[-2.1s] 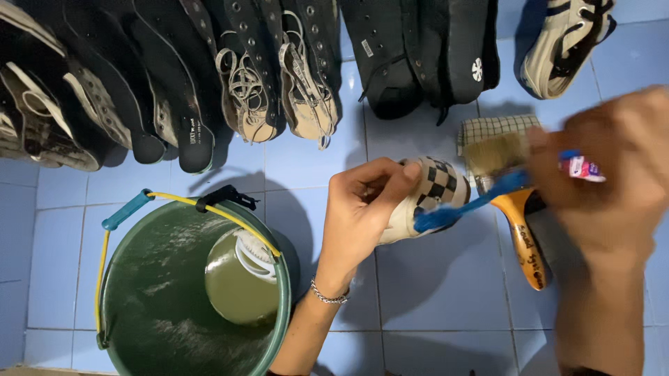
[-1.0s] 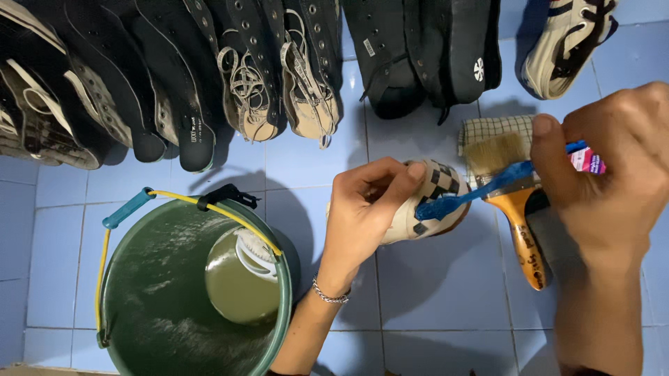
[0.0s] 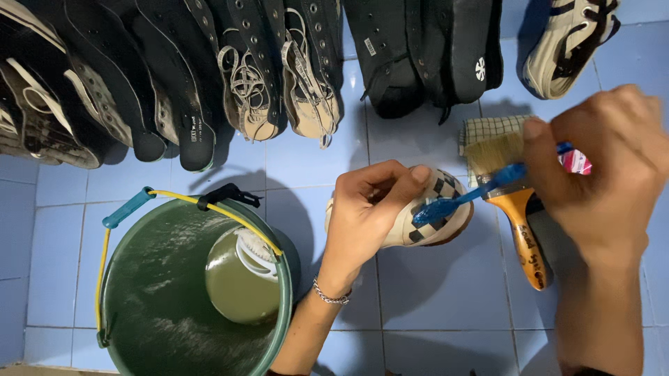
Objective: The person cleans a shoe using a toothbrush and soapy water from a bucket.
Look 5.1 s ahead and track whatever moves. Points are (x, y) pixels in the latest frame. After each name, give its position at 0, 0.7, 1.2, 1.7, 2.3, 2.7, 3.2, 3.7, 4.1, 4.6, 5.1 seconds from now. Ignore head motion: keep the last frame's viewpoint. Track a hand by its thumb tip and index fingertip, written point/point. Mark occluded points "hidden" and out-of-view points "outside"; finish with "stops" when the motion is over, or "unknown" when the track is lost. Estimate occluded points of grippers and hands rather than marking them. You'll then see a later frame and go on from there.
blue toothbrush: (500, 180) (491, 181) (493, 183) (487, 193) (475, 197) (482, 193) (473, 200) (480, 197) (476, 197) (479, 195) (492, 183)
left hand: (423, 170)/(411, 205) (418, 168)/(404, 205) (418, 168)/(403, 207) (419, 169)/(398, 209) (421, 172)/(397, 209) (422, 171)/(396, 208) (422, 171)/(403, 208) (418, 169)/(395, 208) (421, 170)/(399, 210) (413, 165)/(392, 207) (406, 165)/(384, 206)
right hand: (538, 107)/(562, 151) (520, 122)/(540, 153) (529, 119)/(552, 161) (514, 130)/(540, 164) (509, 134)/(531, 168) (512, 129)/(534, 158) (500, 136)/(514, 159) (499, 135)/(515, 160) (491, 137)/(515, 168) (505, 134)/(520, 156) (517, 123)/(533, 152)

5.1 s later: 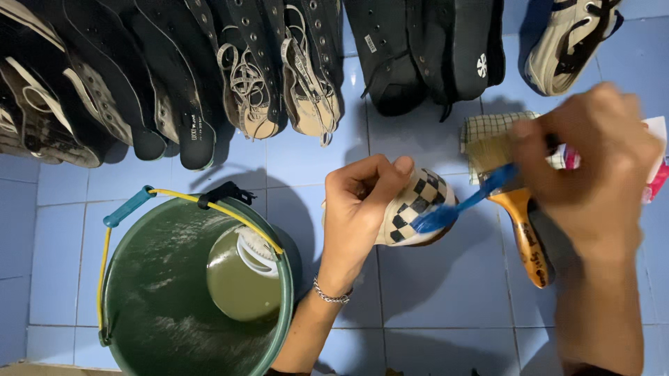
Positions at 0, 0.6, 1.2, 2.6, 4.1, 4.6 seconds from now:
white sneaker with checkered heel: (413, 207) (415, 206) (413, 203) (409, 200) (403, 216) (404, 217)
blue toothbrush: (493, 182) (468, 212) (472, 205) (474, 212) (485, 200) (485, 202)
left hand: (407, 163)/(385, 204) (408, 161)/(383, 205) (384, 149)/(375, 198) (356, 146)/(367, 201) (325, 213)/(368, 215) (333, 209)/(364, 221)
right hand: (519, 120)/(535, 150) (493, 154)/(523, 183) (502, 144)/(532, 174) (492, 154)/(518, 200) (498, 133)/(516, 163) (497, 138)/(515, 170)

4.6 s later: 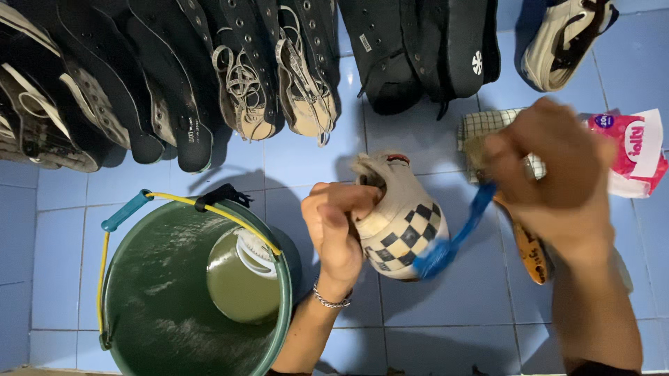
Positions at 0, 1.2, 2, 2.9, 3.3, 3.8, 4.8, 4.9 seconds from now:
white sneaker with checkered heel: (399, 217) (410, 221) (411, 221) (416, 227) (417, 227) (417, 228) (410, 219) (410, 216)
blue toothbrush: (481, 201) (484, 194) (477, 202) (482, 209) (475, 212) (471, 215) (485, 214) (496, 207)
left hand: (327, 211)/(360, 221) (334, 174)/(376, 222) (347, 167)/(378, 220) (363, 175)/(400, 230) (363, 170)/(395, 228) (371, 168)/(399, 226) (342, 163)/(381, 217) (342, 161)/(367, 214)
right hand: (492, 136)/(510, 168) (513, 125)/(535, 166) (507, 132)/(532, 169) (511, 143)/(535, 174) (501, 144)/(508, 170) (484, 151)/(515, 175) (507, 152)/(534, 172) (534, 146)/(545, 158)

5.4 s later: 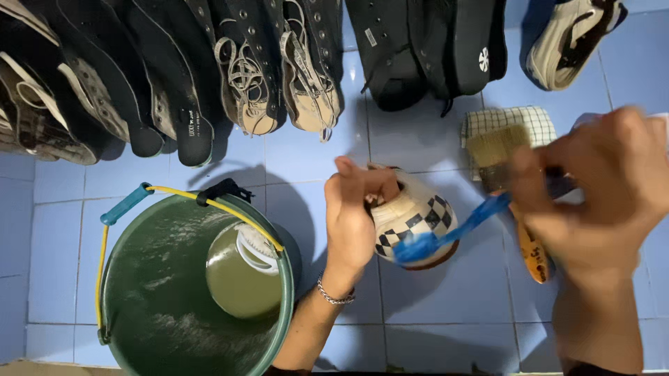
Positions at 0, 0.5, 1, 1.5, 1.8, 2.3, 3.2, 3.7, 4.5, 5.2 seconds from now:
white sneaker with checkered heel: (412, 217) (433, 207) (434, 203) (432, 205) (431, 203) (434, 214) (415, 262) (396, 287) stops
blue toothbrush: (487, 209) (524, 207) (505, 205) (490, 221) (473, 225) (591, 145) (473, 199) (484, 182) (228, 300) (261, 274)
green bucket with yellow handle: (198, 282) (198, 282) (198, 282) (198, 282) (198, 282) (198, 282) (198, 282) (198, 282) (209, 291) (210, 287)
left hand: (351, 160)/(374, 216) (398, 187)/(408, 210) (416, 178)/(416, 208) (419, 177)/(406, 214) (419, 173)/(398, 214) (418, 184)/(420, 207) (452, 350)/(422, 340) (343, 371)/outside outside outside
right hand: (527, 139)/(544, 173) (584, 145)/(595, 167) (548, 148)/(559, 164) (524, 164)/(532, 178) (493, 161)/(527, 186) outside (469, 234)/(463, 239) (478, 221)/(467, 226) (282, 293)/(255, 267) (283, 252)/(248, 263)

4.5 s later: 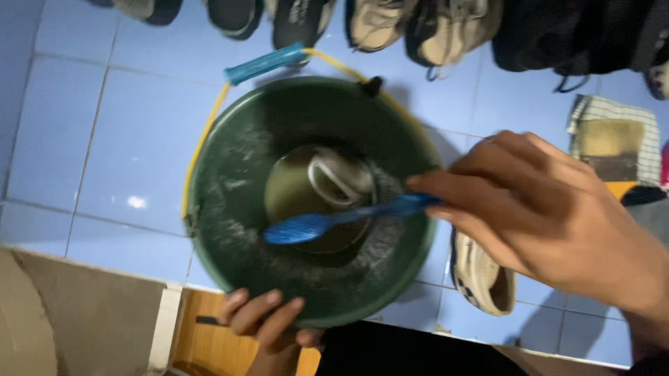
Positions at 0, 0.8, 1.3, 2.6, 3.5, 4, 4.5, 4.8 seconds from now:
white sneaker with checkered heel: (483, 266) (483, 266) (483, 266) (483, 266) (518, 229) (496, 207) (490, 189) (490, 190)
blue toothbrush: (366, 212) (341, 202) (337, 208) (548, 227) (509, 206) (539, 225) (501, 245) (506, 234)
green bucket with yellow handle: (311, 201) (325, 195) (329, 198) (310, 194) stops
left hand: (305, 344)/(294, 304) (308, 337)/(330, 321) (308, 333)/(328, 329) (399, 324)/(405, 309) (493, 244)/(472, 214) (466, 221)/(463, 187) (463, 212)/(453, 184) (462, 216)/(457, 187)
right hand: (444, 219)/(421, 180) (383, 183)/(321, 186) (369, 197)/(335, 200) (602, 242)/(572, 218) (524, 252)/(527, 221) (568, 255)/(549, 228) (562, 274)/(520, 247) (566, 271)/(513, 234)

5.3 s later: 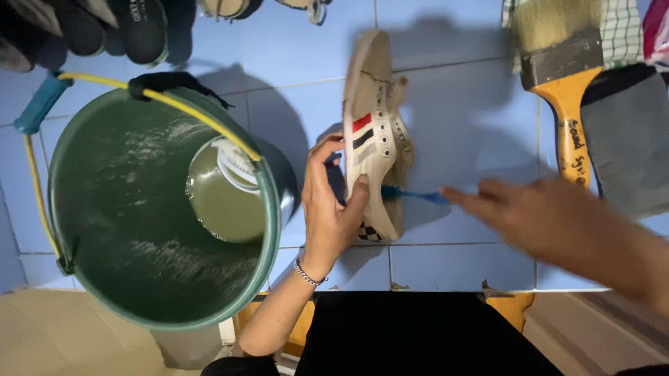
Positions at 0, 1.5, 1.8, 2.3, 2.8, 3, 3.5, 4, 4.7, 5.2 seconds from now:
white sneaker with checkered heel: (374, 138) (395, 122) (412, 120) (426, 117) (430, 106) (430, 105) (426, 112) (417, 116) stops
blue toothbrush: (431, 196) (449, 205) (443, 215) (447, 157) (441, 193) (440, 197) (450, 154) (441, 194) (455, 155) (465, 167)
left hand: (358, 178)/(344, 147) (373, 176)/(359, 126) (384, 140)/(358, 92) (404, 122)/(376, 55) (406, 120)/(390, 57) (411, 120)/(400, 60) (402, 124)/(398, 72) (397, 122)/(407, 80) (400, 124)/(416, 82) (393, 128)/(415, 83)
right hand: (527, 200)/(443, 183) (491, 207)/(455, 188) (480, 215)/(447, 193) (492, 189)/(458, 161) (497, 201)/(459, 173) (492, 211)/(456, 192) (493, 173)/(465, 155) (486, 199)/(459, 181) (498, 172)/(476, 157) (507, 172)/(487, 160)

